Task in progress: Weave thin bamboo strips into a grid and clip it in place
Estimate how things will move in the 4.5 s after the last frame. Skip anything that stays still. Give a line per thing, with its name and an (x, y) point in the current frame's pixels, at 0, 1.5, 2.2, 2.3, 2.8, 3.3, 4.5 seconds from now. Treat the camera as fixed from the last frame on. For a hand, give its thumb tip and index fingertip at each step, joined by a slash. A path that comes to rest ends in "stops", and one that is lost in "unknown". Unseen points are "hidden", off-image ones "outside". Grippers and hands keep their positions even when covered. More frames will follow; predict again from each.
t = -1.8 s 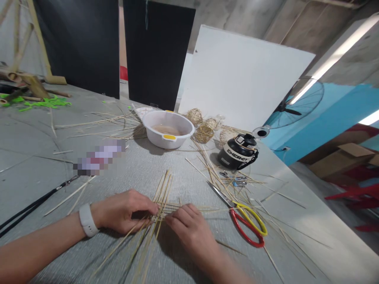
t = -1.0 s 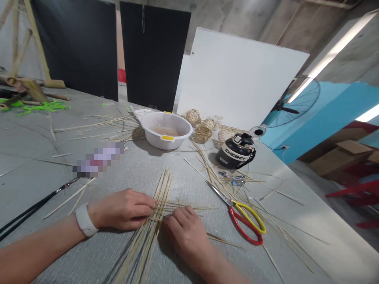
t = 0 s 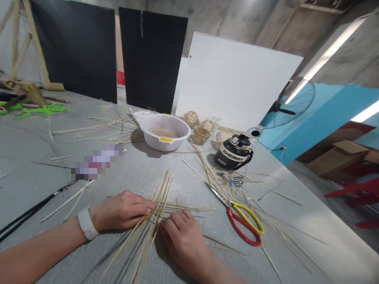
right hand: (165, 226)/(165, 233) (165, 224)/(163, 233) (165, 224)/(164, 227) (164, 225)/(164, 228) (167, 224)/(164, 227) (168, 222)/(163, 226) (163, 226)/(161, 231)

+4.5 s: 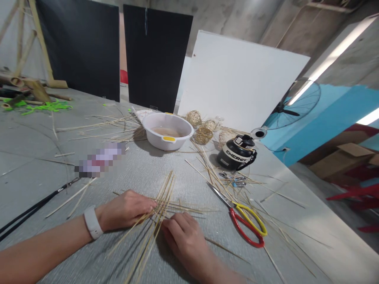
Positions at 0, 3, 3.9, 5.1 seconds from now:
left hand: (151, 213)/(154, 215) (140, 220)/(153, 218) (147, 212)/(156, 212) (146, 241)/(168, 210)
right hand: (166, 225)/(164, 230) (168, 227)/(173, 233) (176, 217)/(173, 221) (179, 226)/(180, 229)

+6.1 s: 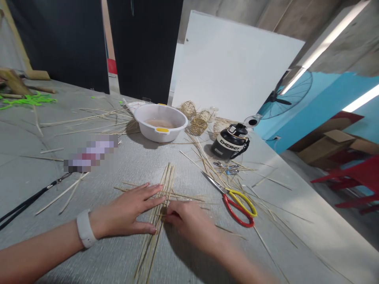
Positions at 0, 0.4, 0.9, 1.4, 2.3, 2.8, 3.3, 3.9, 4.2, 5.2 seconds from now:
left hand: (153, 234)/(166, 199) (153, 212)/(165, 195) (152, 200)/(162, 194) (154, 198)/(162, 197) (143, 213)/(157, 201) (147, 206)/(153, 205) (135, 171)/(143, 166) (145, 205)/(147, 206) (135, 207)/(139, 207) (144, 213)/(148, 207)
right hand: (171, 216)/(170, 222) (174, 205)/(172, 205) (173, 203)/(169, 202) (172, 205)/(168, 205) (173, 216)/(172, 214) (171, 211)/(169, 215) (188, 192)/(184, 194) (167, 215)/(164, 191) (162, 223)/(160, 197) (163, 222)/(160, 198)

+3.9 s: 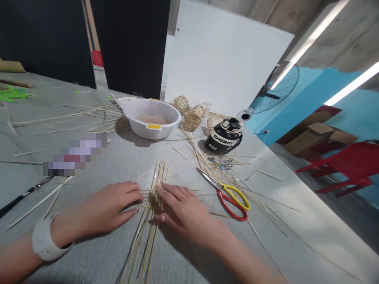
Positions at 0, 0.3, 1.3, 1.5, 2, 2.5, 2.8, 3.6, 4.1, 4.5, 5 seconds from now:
left hand: (137, 207)/(139, 208) (127, 209)/(131, 209) (136, 215)/(141, 208) (133, 212)/(136, 212) (136, 209)/(139, 214) (136, 209)/(139, 215) (138, 213)/(140, 214) (144, 211)/(131, 218) (141, 211)/(129, 217) (138, 210)/(125, 216) (130, 207)/(118, 214)
right hand: (160, 216)/(157, 191) (156, 224)/(154, 197) (157, 222)/(154, 197) (157, 222)/(154, 198) (156, 223)/(154, 199) (156, 225)/(154, 201) (156, 224)/(154, 200) (144, 254)/(138, 217) (145, 254)/(138, 222) (143, 256)/(138, 221) (142, 257)/(137, 220)

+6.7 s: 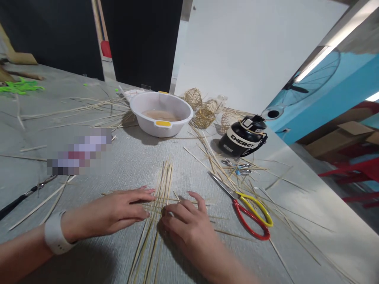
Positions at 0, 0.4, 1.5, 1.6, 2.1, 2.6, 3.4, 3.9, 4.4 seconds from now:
left hand: (141, 217)/(150, 222) (142, 215)/(155, 211) (147, 206)/(157, 205) (148, 206)/(157, 205) (150, 207)/(157, 205) (154, 206)/(158, 205) (155, 205)/(157, 206) (156, 202)/(157, 205) (156, 203)/(159, 202)
right hand: (166, 221)/(163, 224) (167, 217)/(162, 216) (172, 210)/(168, 214) (172, 210)/(168, 214) (170, 209)/(168, 211) (171, 205)/(168, 209) (169, 206)/(168, 213) (170, 205)/(168, 213) (169, 204)/(169, 204)

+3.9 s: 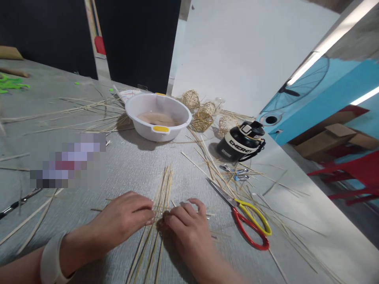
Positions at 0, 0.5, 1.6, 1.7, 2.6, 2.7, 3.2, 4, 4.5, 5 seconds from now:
left hand: (153, 217)/(154, 218) (153, 218)/(157, 214) (153, 217)/(154, 204) (153, 217)/(154, 205) (154, 221)/(153, 209) (152, 226)/(152, 210) (151, 222)/(149, 210) (152, 219)/(148, 211) (148, 213)/(152, 214) (147, 212)/(149, 216)
right hand: (168, 218)/(166, 226) (167, 217)/(167, 217) (167, 220)/(168, 211) (167, 220)/(168, 211) (169, 216)/(167, 213) (168, 217)/(167, 215) (167, 218)/(168, 217) (167, 216)/(168, 216) (169, 217)/(167, 219) (171, 216)/(167, 221)

